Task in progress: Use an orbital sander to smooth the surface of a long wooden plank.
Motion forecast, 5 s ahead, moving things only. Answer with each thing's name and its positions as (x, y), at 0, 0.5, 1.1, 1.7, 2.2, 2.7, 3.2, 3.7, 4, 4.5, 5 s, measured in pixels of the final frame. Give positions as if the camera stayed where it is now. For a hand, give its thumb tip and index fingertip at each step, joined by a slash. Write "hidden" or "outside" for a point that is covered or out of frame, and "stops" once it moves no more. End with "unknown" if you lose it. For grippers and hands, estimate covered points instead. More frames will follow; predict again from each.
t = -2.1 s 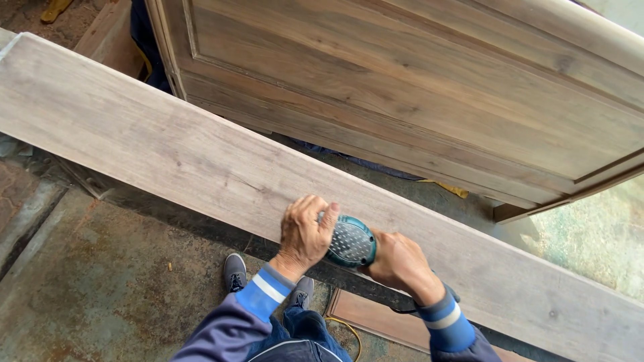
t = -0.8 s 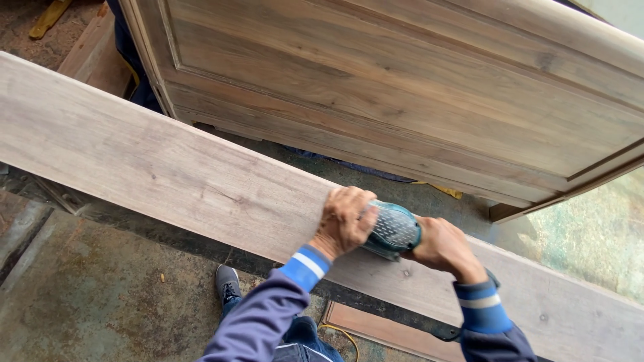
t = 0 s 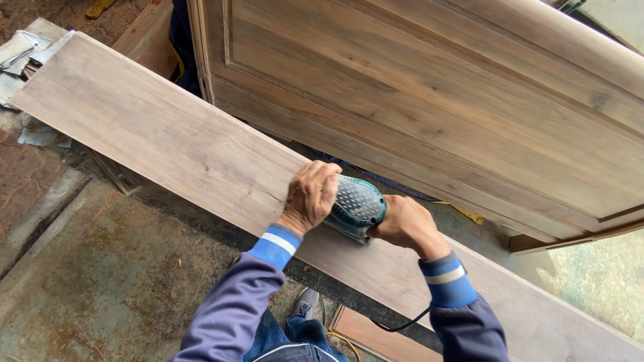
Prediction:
teal orbital sander: (350, 205) (467, 277) (519, 357) (398, 310) (409, 312) outside (486, 352) (374, 269) (238, 199) (166, 191) (336, 275)
left hand: (332, 173)/(337, 171) (468, 254)/(458, 238) outside/(509, 327) (400, 293)/(387, 282) (409, 309)/(402, 283) outside/(530, 349) outside/(489, 331) (372, 249)/(358, 248) (216, 175)/(221, 173) (146, 170)/(151, 169) (331, 273)/(330, 250)
right hand: (370, 234)/(376, 216) (469, 304)/(478, 285) outside (423, 339)/(415, 302) (435, 340)/(422, 302) outside outside/(500, 350) (408, 303)/(399, 270) (277, 232)/(273, 201) (194, 220)/(200, 207) (367, 311)/(359, 273)

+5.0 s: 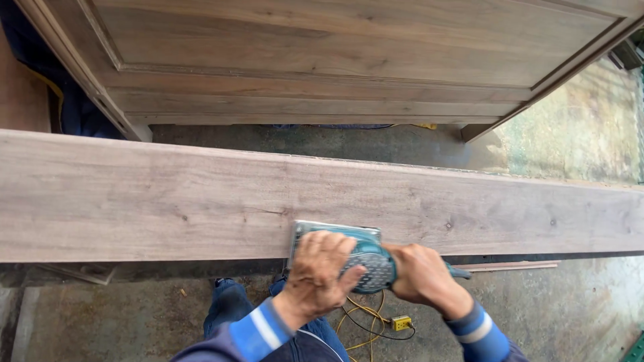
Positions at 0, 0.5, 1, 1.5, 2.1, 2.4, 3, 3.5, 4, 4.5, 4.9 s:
teal orbital sander: (360, 261) (462, 253) (394, 257) (236, 249) (144, 191) (264, 188) (313, 179) (88, 142) outside (217, 164) (366, 187)
left hand: (364, 269)/(349, 245) (477, 266)/(456, 236) (402, 269)/(385, 245) (193, 225)/(199, 223) (72, 158)/(103, 168) (214, 150)/(223, 168) (289, 141)/(281, 156) (2, 94)/(37, 111) outside (168, 122)/(177, 137) (361, 172)/(338, 171)
right hand: (395, 276)/(373, 246) (479, 272)/(475, 253) (422, 279)/(412, 246) (279, 261)/(274, 237) (187, 211)/(188, 171) (306, 206)/(305, 173) (334, 202)/(346, 184) (127, 170)/(141, 139) (32, 160)/(46, 124) (247, 193)/(260, 166) (384, 216)/(393, 194)

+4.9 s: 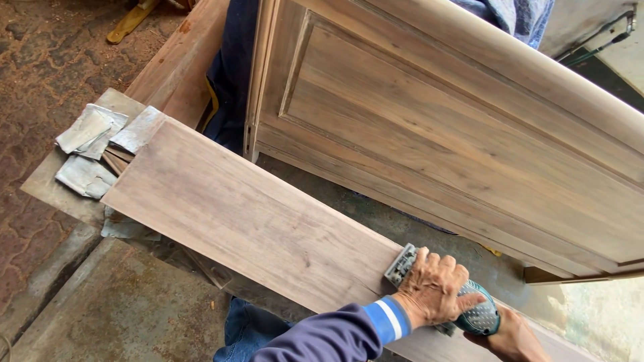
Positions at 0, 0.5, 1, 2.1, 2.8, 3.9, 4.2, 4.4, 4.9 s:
teal orbital sander: (463, 303) (443, 288) (284, 223) (329, 272) (450, 338) (161, 206) (151, 200) (175, 218) (310, 308)
left hand: (484, 301)/(449, 282) (451, 275)/(432, 263) (261, 192)/(266, 189) (310, 240)/(312, 239) (456, 319)/(435, 320) (127, 152)/(134, 178) (113, 144)/(119, 171) (146, 167)/(150, 191) (292, 268)/(286, 277)
right hand: (464, 332)/(476, 313) (446, 315)/(456, 296) (296, 253)/(310, 225) (336, 297)/(350, 271) (455, 359)/(465, 335) (183, 234)/(196, 206) (172, 229)/(188, 202) (193, 249)/(206, 220) (327, 332)/(331, 294)

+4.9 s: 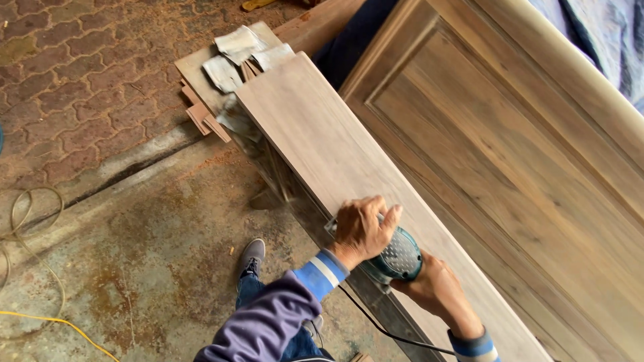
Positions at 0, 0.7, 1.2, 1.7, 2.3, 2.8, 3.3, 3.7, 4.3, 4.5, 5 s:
teal orbital sander: (389, 254) outside (477, 340) (375, 217) (291, 99) (328, 131) (316, 120) (281, 92) (337, 188) (372, 229) (469, 341)
left hand: (401, 207)/(381, 219) outside/(513, 358) (501, 306)/(478, 306) (374, 161)/(363, 182) (283, 40)/(278, 68) (324, 77)/(316, 102) (309, 64)/(303, 90) (275, 37)/(271, 64) (332, 136)/(321, 159) (370, 177)/(357, 197) (489, 316)/(456, 309)
right hand: (392, 284)/(401, 257) outside (472, 361)/(479, 335) (379, 241)/(391, 228) (296, 125)/(313, 113) (329, 158)/(348, 149) (316, 147)/(331, 140) (286, 118)/(302, 110) (341, 213)/(352, 198) (373, 257)/(385, 237) unknown

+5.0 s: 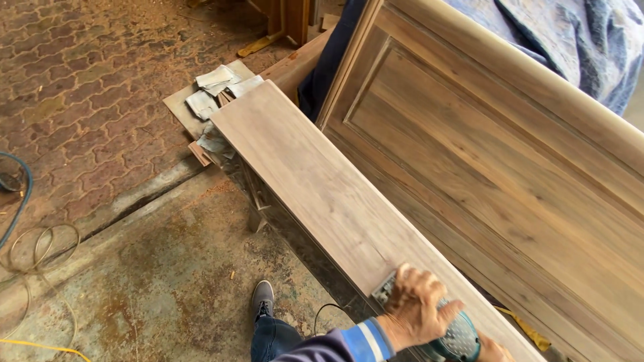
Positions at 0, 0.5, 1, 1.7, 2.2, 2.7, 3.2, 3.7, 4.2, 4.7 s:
teal orbital sander: (447, 332) (466, 296) (376, 183) (284, 83) (261, 89) (286, 92) (290, 85) (246, 108) (265, 105) (338, 155)
left hand: (461, 302)/(435, 301) (495, 272)/(456, 266) (387, 143)/(368, 158) (285, 41)/(277, 59) (256, 47)/(251, 65) (283, 49)/(277, 66) (290, 42)/(282, 59) (235, 66)/(235, 82) (259, 62)/(260, 78) (341, 111)/(330, 126)

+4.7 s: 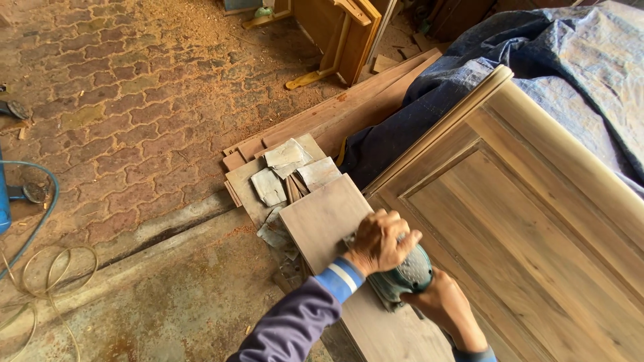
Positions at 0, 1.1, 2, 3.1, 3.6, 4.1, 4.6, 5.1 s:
teal orbital sander: (404, 270) (376, 217) (308, 180) (351, 181) (347, 186) (351, 219) (453, 357) outside
left hand: (420, 233)/(399, 239) (387, 177)/(375, 185) (308, 139)/(301, 150) (363, 140)/(352, 150) (357, 145)/(347, 154) (356, 180)/(348, 187) (473, 328)/(450, 324) outside
right hand: (403, 297)/(416, 280) (378, 243)/(391, 229) (313, 207)/(330, 198) (353, 206)/(365, 198) (351, 211)/(366, 200) (354, 246)/(367, 230) outside/(460, 359) outside

